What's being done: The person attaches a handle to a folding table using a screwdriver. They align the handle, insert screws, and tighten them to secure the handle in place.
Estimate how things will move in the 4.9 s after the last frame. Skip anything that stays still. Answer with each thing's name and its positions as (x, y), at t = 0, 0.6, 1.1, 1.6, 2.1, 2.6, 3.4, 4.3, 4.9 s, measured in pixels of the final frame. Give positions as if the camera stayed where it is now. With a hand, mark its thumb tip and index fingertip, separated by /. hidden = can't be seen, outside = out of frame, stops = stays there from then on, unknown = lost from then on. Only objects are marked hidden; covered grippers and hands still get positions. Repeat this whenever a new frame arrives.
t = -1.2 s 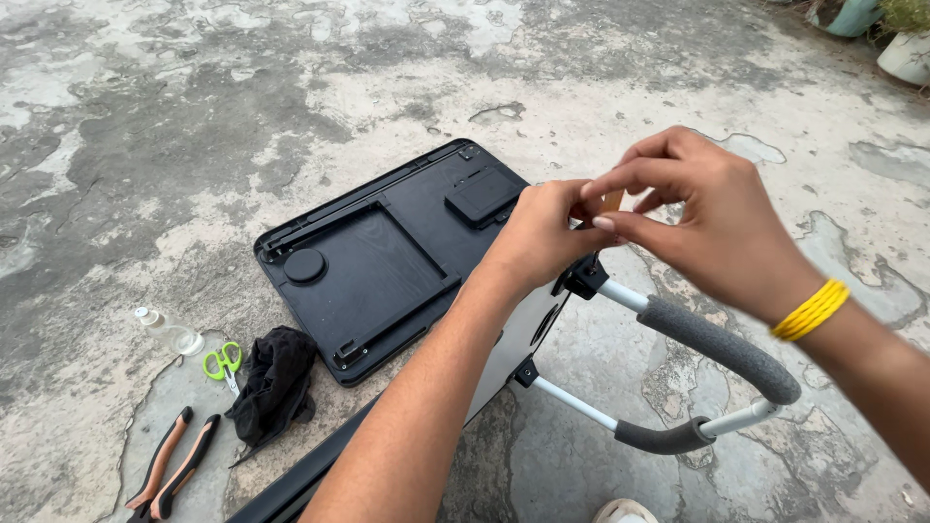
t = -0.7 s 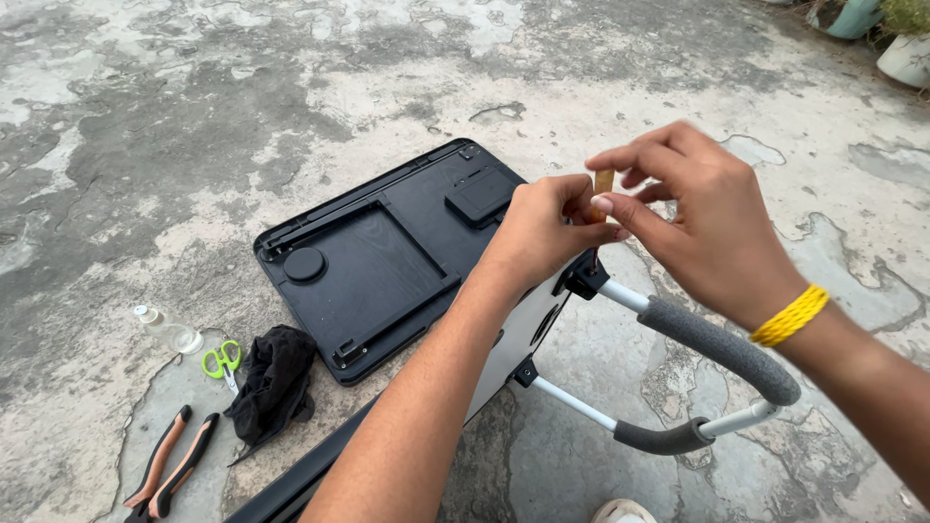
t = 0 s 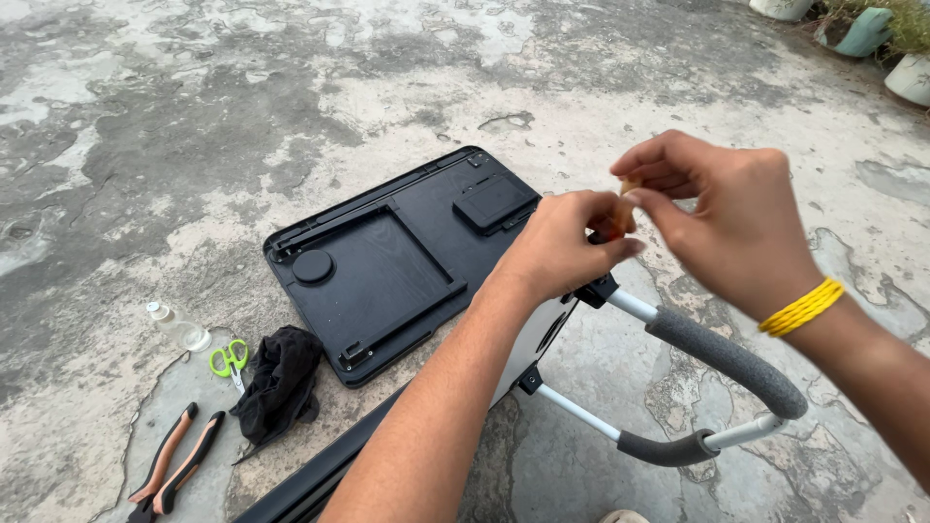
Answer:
amber-handled screwdriver: (622, 218) (635, 220) (627, 206) (590, 181) (587, 182) (598, 190) (638, 218) (645, 236) (642, 220)
left hand: (632, 249)/(621, 241) (633, 241)/(632, 227) (634, 218)/(620, 203) (605, 188)/(583, 196) (605, 189)/(584, 195) (616, 197)/(590, 200) (646, 233)/(628, 213) (635, 228)/(652, 206) (643, 229)/(622, 219)
right hand: (631, 188)/(620, 167) (645, 190)/(632, 169) (646, 188)/(629, 159) (605, 280)/(613, 278) (610, 273)/(620, 262) (620, 274)/(611, 255) (628, 247)/(629, 245) (623, 253)/(622, 242) (617, 256)/(636, 223)

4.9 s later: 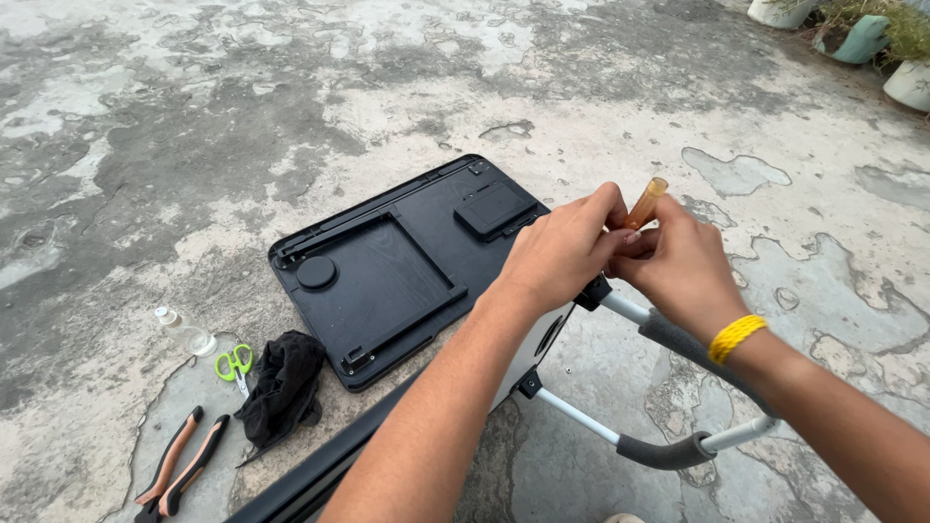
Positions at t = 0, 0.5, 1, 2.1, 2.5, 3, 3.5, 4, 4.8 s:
amber-handled screwdriver: (634, 222) (633, 225) (639, 237) (624, 232) (627, 228) (623, 225) (617, 229) (618, 236) (606, 234)
left hand: (633, 230)/(614, 221) (647, 248)/(628, 222) (642, 259)/(615, 252) (629, 261)/(604, 254) (639, 249)/(620, 240) (638, 257)/(610, 249) (631, 260)/(604, 247) (627, 263)/(599, 247) (630, 261)/(609, 237)
right hand: (610, 257)/(628, 225) (630, 216)/(634, 196) (631, 211)/(660, 188) (612, 235)/(634, 220) (632, 222)/(631, 190) (627, 218)/(628, 188) (622, 222)/(608, 197) (626, 211)/(615, 203) (615, 215)/(607, 202)

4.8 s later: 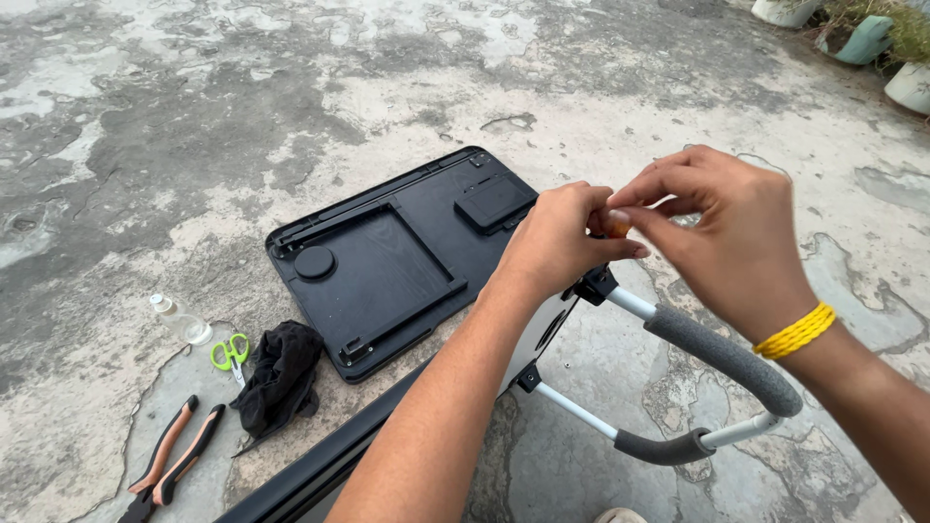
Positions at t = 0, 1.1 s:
amber-handled screwdriver: (618, 227) (637, 224)
right hand: (629, 206)/(622, 193) (656, 193)/(638, 168)

